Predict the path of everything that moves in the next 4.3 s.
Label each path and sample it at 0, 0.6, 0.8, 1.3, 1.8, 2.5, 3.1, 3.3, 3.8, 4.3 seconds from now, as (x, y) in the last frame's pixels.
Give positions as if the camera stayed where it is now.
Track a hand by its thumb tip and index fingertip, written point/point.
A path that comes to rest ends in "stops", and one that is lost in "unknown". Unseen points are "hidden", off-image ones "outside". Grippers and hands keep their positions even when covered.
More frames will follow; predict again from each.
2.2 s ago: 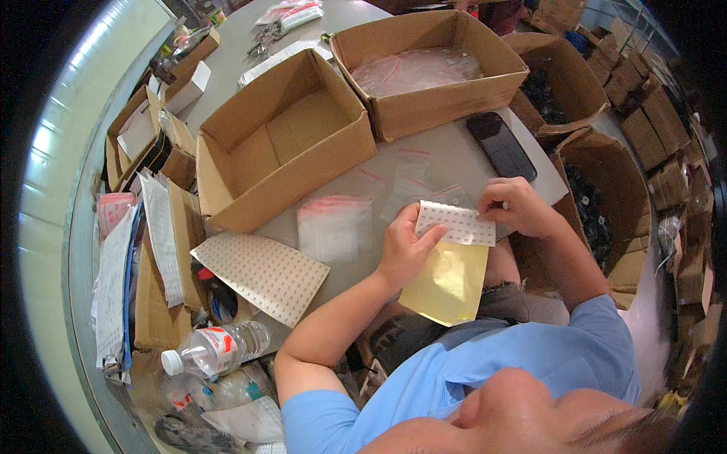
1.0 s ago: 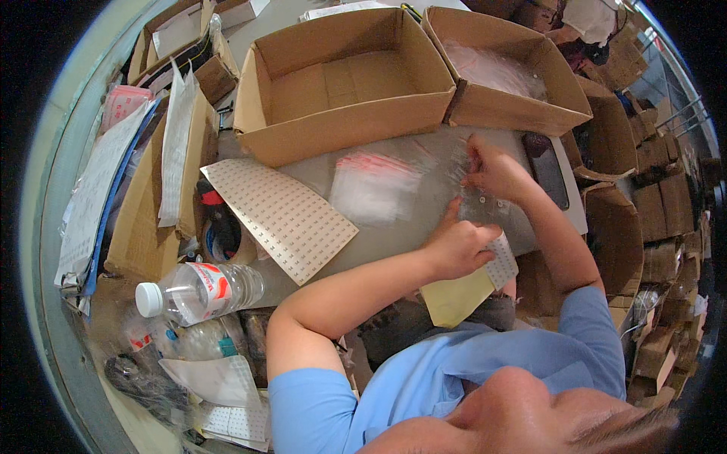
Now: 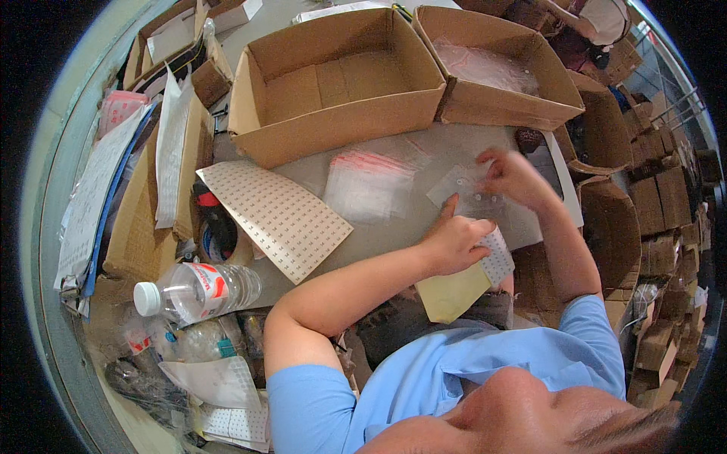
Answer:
sticker sheet with yellow backing: (461, 278) (462, 278) (467, 278) (473, 249) (478, 252) (474, 258) (472, 258) (476, 260) (465, 280) (464, 284)
small bunch of clear zip bags: (468, 185) (498, 131) (507, 68) hidden hidden hidden hidden hidden hidden hidden
left hand: (489, 252)/(488, 236) (484, 254)/(491, 232) (484, 253)/(489, 231) (482, 218)/(473, 207) (484, 219)/(472, 208) (481, 218)/(476, 208) (478, 218)/(474, 208) (487, 224)/(480, 211) (492, 249)/(493, 228) (493, 255)/(497, 239)
right hand: (484, 178)/(488, 161) (505, 129)/(512, 113) (514, 68)/(525, 45) (497, 210)/(494, 195) (501, 210)/(506, 199) (507, 214)/(511, 204) (508, 217)/(510, 210) (514, 182)/(520, 176) (426, 161)/(420, 138) (407, 171)/(397, 152)

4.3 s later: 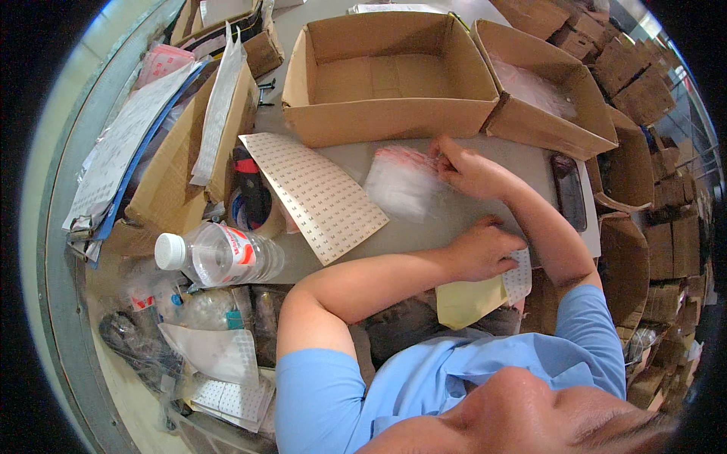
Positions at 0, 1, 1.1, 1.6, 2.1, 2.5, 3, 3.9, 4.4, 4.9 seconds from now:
sticker sheet with yellow backing: (480, 293) (476, 295) (475, 295) (478, 296) (476, 299) (477, 299) (476, 299) (493, 252) (493, 257) (487, 268)
clear zip bag: hidden hidden hidden hidden (455, 194) (457, 163) (484, 159) stops
left hand: (512, 269)/(518, 254) (509, 270)/(516, 261) (510, 270)/(516, 259) (508, 268)/(512, 259) (506, 283)/(516, 269) (506, 280)/(517, 269) (505, 282)/(515, 268) (503, 218)/(494, 202) (505, 222)/(492, 208) (504, 233)/(496, 216)
right hand: (442, 174)/(435, 154) (464, 190)/(470, 154) (471, 196)/(477, 157) (443, 180)/(445, 170) (461, 186)/(466, 175) (463, 167)/(460, 154) (491, 213)/(491, 195) (510, 207)/(510, 196) (511, 212)/(516, 200) (496, 169)/(496, 156)

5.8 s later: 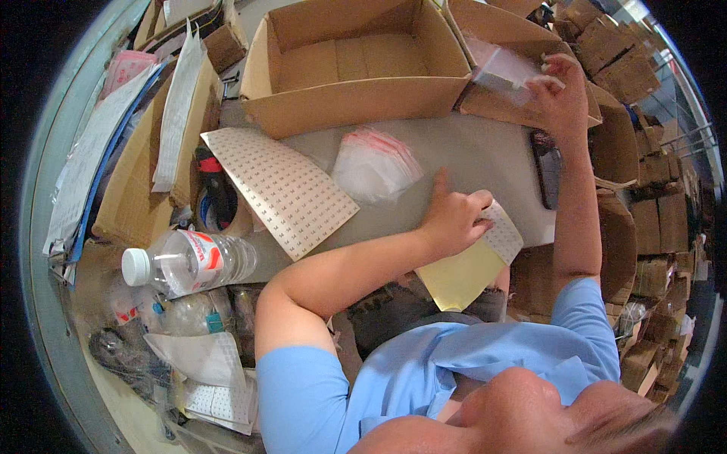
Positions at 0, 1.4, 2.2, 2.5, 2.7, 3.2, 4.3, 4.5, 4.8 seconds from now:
clear zip bag: hidden (449, 166) (526, 63) hidden hidden hidden hidden hidden hidden
clear zip bag: hidden hidden (461, 168) (461, 168) (457, 168) (458, 151) hidden hidden hidden
left hand: (489, 224)/(482, 211) (491, 231)/(489, 220) (489, 231)/(489, 220) (491, 237)/(491, 224) (494, 236)/(492, 225) (493, 233)/(489, 224) (494, 218)/(485, 204) (494, 233)/(486, 218) (492, 239)/(486, 226)
right hand: (524, 86)/(538, 61) (458, 160)/(455, 131) (524, 60)/(556, 46) (498, 105)/(507, 96) (465, 168)/(467, 157) (474, 154)/(477, 145) (494, 203)/(499, 196) (490, 186)/(492, 180) (477, 177)/(482, 165)

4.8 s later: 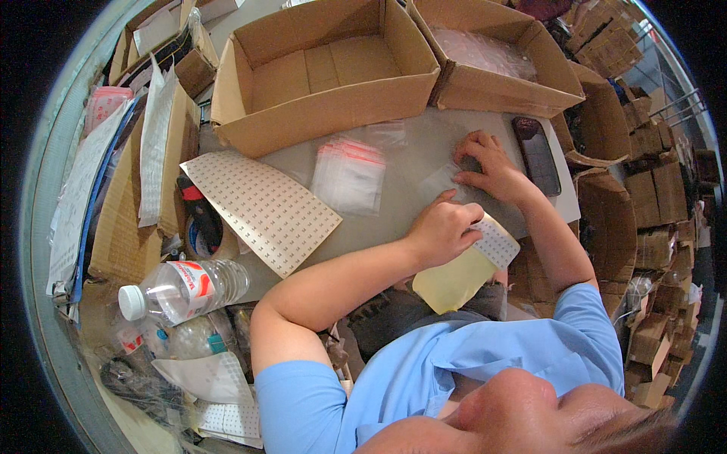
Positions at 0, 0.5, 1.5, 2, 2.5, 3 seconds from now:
sticker sheet with yellow backing: (466, 267) (471, 254) (467, 278) (464, 276) (462, 268) (469, 236)
stack of clear zip bags with red seals: (349, 176) (349, 176) (346, 177) (364, 176) (389, 180) (389, 180)
clear zip bag: (445, 182) (499, 57) hidden hidden hidden hidden
left hand: (481, 236)/(473, 223) (479, 226)/(475, 210) (479, 263)/(487, 253) (475, 264)/(483, 253) (474, 245)/(472, 231) (465, 202)/(460, 190)
right hand: (460, 174)/(464, 160) (509, 53)/(524, 43) (383, 196)/(380, 169) (397, 223)/(366, 183) (502, 122)/(475, 117) (495, 218)/(496, 191)

